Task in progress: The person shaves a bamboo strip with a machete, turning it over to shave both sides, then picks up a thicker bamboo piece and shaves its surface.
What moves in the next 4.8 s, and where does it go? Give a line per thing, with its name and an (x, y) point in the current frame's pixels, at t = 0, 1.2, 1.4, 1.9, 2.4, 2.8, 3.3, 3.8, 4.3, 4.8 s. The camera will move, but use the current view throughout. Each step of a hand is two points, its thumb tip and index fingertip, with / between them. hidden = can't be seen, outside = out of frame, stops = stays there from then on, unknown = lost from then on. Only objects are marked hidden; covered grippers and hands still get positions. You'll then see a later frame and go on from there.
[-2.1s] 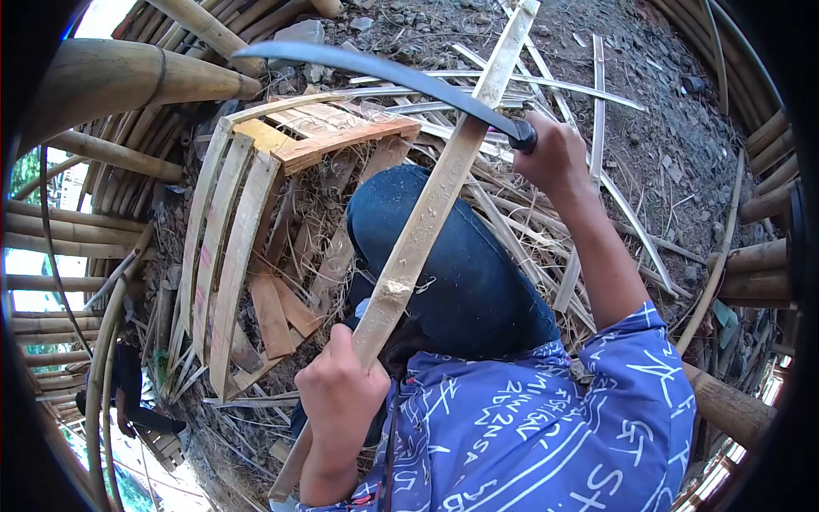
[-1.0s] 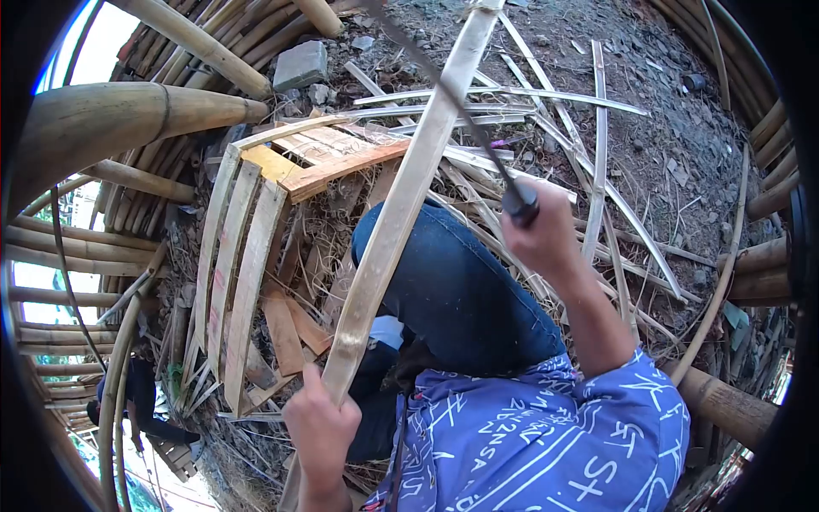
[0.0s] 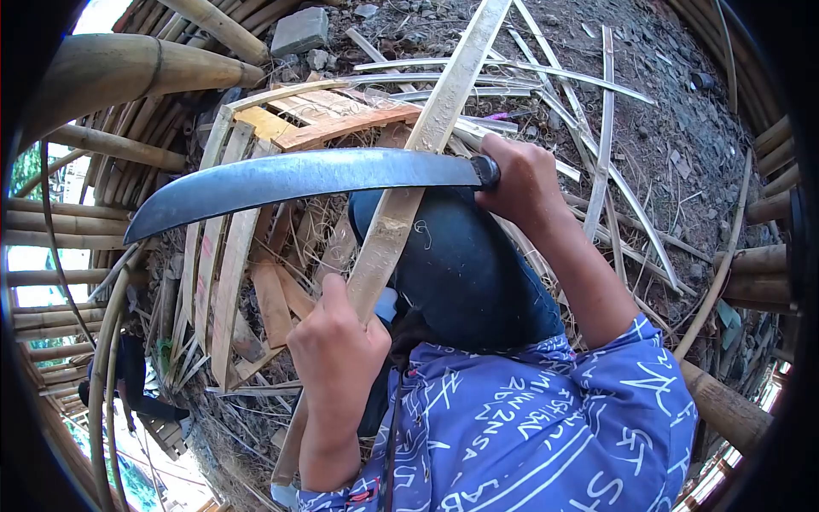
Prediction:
machete with dark handle: (333, 170) (357, 80) (407, 29) (552, 45) (364, 138) (429, 56) (465, 27) (443, 32) (576, 38) (475, 17)
long flat bamboo strip: (397, 218) (345, 229) (347, 223) (357, 216) (408, 231) (413, 234) (409, 239) (398, 226) (356, 217) (398, 202)
left hand: (358, 308)/(341, 297) (314, 400)/(300, 393) (314, 415)/(301, 408) (312, 405)/(300, 397) (323, 399)/(307, 389) (322, 402)/(308, 393) (316, 405)/(305, 404) (308, 433)/(293, 416) (286, 418)/(274, 412) (303, 409)/(282, 371)
right hand: (480, 182)/(491, 159) (484, 99)/(491, 84) (504, 83)/(510, 79) (560, 150)/(565, 153) (503, 163)/(511, 150) (530, 123)/(536, 117) (540, 93)/(547, 92) (537, 83)/(540, 77) (565, 135)/(567, 143) (552, 103)/(551, 102)

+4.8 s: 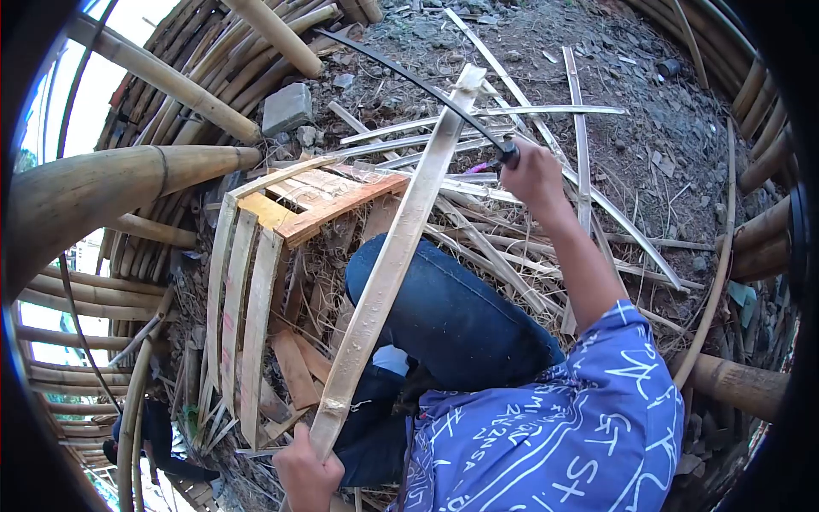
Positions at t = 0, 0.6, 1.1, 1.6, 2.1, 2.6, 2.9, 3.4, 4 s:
machete with dark handle: (429, 90) (431, 98) (501, 94) (482, 80) (380, 99) (331, 211) (363, 129) (339, 246) (455, 95)
long flat bamboo strip: (386, 275) (380, 282) (367, 271) (363, 276) (394, 256) (407, 258) (408, 256) (409, 270) (409, 266)
left hand: (324, 454)/(305, 424) (322, 454)/(311, 443) (315, 459)/(297, 430) (320, 428)/(308, 416) (367, 356)/(356, 335) (380, 338)/(368, 328) (382, 340)/(370, 329) (391, 335)/(374, 323) (382, 349)/(367, 336)
right hand: (512, 155)/(512, 154) (515, 142)/(519, 135) (527, 138)/(533, 136) (487, 210)/(495, 214) (470, 236)/(478, 232) (467, 238)/(464, 221) (478, 197)/(479, 190) (472, 262)/(473, 245) (512, 150)/(511, 149)

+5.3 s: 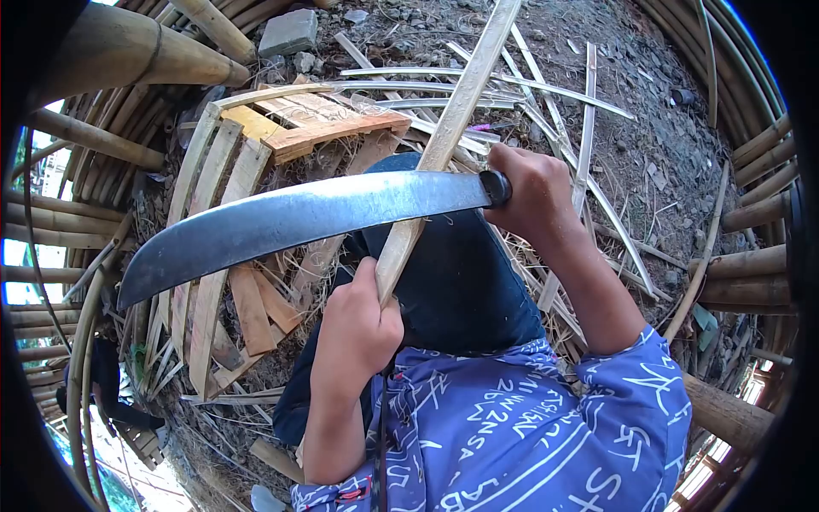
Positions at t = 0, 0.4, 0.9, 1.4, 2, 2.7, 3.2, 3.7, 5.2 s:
machete with dark handle: (326, 209) (330, 187) (324, 182) (521, 59) (466, 36) (445, 28) (521, 42) (424, 66) (476, 25)
long flat bamboo strip: (416, 205) (410, 198) (395, 206) (397, 204) (404, 199) (383, 211) (358, 220) (369, 213) (371, 205)
left hand: (384, 295)/(377, 279) (374, 301)/(368, 286) (363, 308)/(358, 292) (359, 310)/(352, 293) (352, 333)/(341, 310) (346, 349)/(326, 308) (318, 397)/(312, 380) (321, 386)/(323, 364) (311, 383)/(302, 355)
right hand: (488, 197)/(499, 167) (488, 174)/(505, 157) (480, 158)/(498, 143) (540, 156)/(539, 151) (535, 109)/(531, 107) (518, 95)/(519, 94) (549, 86)/(555, 85) (497, 157)/(501, 152) (441, 98)/(445, 100)

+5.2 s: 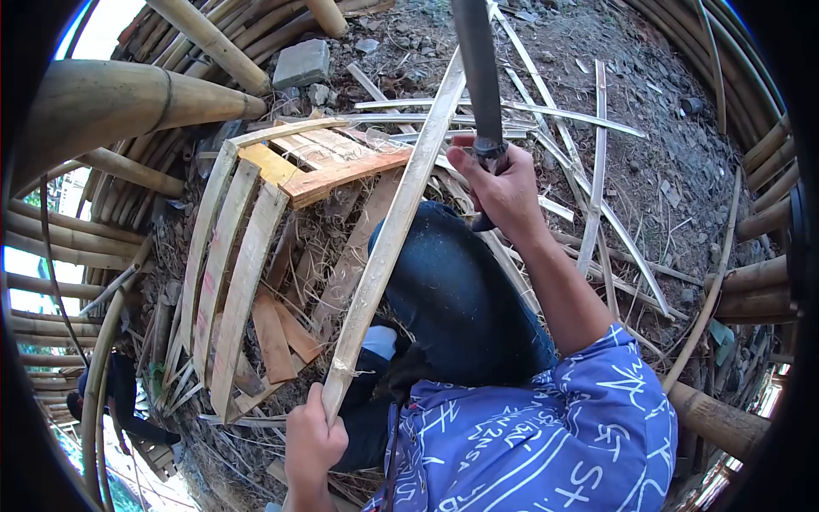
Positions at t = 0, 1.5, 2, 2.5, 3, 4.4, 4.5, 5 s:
machete with dark handle: (480, 70) (520, 62) (509, 56) (595, 78) (577, 109) (422, 84) (489, 84) (395, 144)
long flat bamboo strip: (386, 250) (383, 238) (389, 242) (377, 254) (392, 257) (358, 244) (359, 245) (431, 263)
left hand: (329, 415)/(322, 390) (335, 403)/(326, 382) (334, 404)/(322, 383) (321, 414)/(316, 395) (356, 421)/(350, 401) (308, 405)/(300, 396) (309, 410)/(301, 400) (317, 399)/(310, 385)
right hand: (449, 151)/(453, 149) (473, 138)/(480, 137) (463, 134)/(479, 131) (540, 100)/(552, 101) (536, 201)/(539, 202) (503, 142)/(508, 145) (523, 140)/(527, 144) (519, 211)/(530, 204)

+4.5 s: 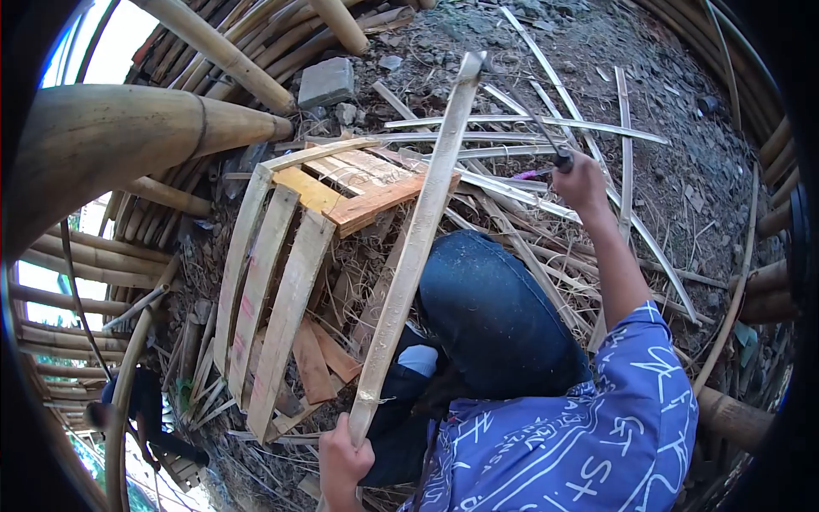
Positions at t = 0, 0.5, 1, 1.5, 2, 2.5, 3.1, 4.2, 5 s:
machete with dark handle: (525, 105) (446, 173) (522, 118) (520, 98) (459, 118) (432, 147) (412, 174) (434, 177) (550, 107)
long flat bamboo strip: (406, 271) (479, 287) (482, 296) (473, 297) (424, 276) (460, 285) (458, 288) stops
left hand: (359, 434)/(350, 425) (370, 425)/(363, 411) (368, 434)/(363, 432) (362, 448)/(354, 443) (359, 444)/(351, 437) (375, 445)/(372, 426) (375, 449)/(369, 431) (369, 442)/(369, 419) (369, 449)/(362, 424)
right hand: (560, 161)/(564, 164) (566, 237)/(576, 229) (583, 193)/(588, 197) (582, 169)/(584, 171) (531, 202)/(529, 202) (548, 236)/(550, 227) (557, 208)/(550, 192) (563, 222)/(572, 204) (573, 193)/(576, 197)

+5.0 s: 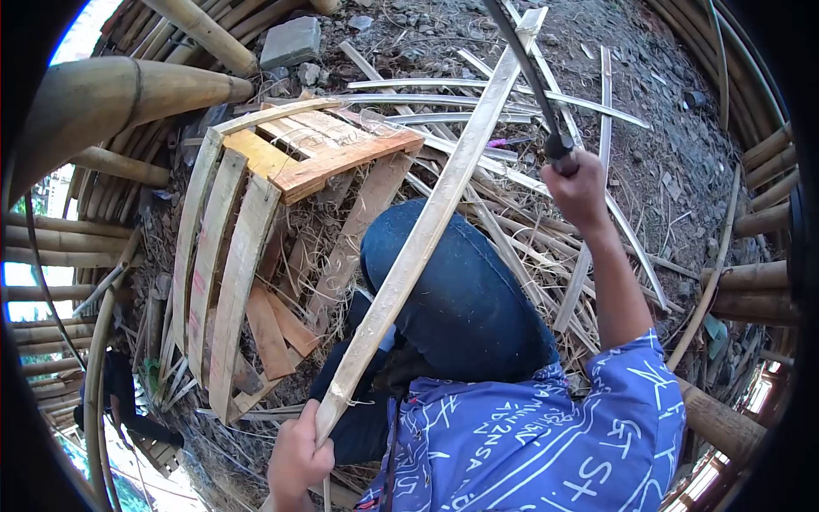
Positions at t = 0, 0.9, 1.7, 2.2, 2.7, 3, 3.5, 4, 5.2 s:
machete with dark handle: (530, 70) (519, 53) (524, 66) (564, 62) (529, 95) (433, 77) (581, 70) (550, 70) (568, 106)
long flat bamboo strip: (409, 262) (415, 256) (395, 253) (399, 245) (410, 239) (409, 246) (433, 260) (422, 245) (408, 270)
left hand: (324, 436)/(315, 409) (311, 445)/(299, 419) (315, 444)/(301, 408) (314, 446)/(309, 420) (314, 421)/(295, 414) (310, 424)/(293, 421) (313, 443)/(302, 433) (308, 426)/(298, 421) (290, 443)/(283, 428)
right hand: (549, 165)/(551, 169) (570, 134)/(576, 138) (561, 142)/(564, 147) (570, 140)/(575, 145) (545, 187)/(543, 177) (528, 195)/(528, 188) (579, 128)/(580, 132) (552, 162)/(558, 167) (589, 160)/(589, 162)

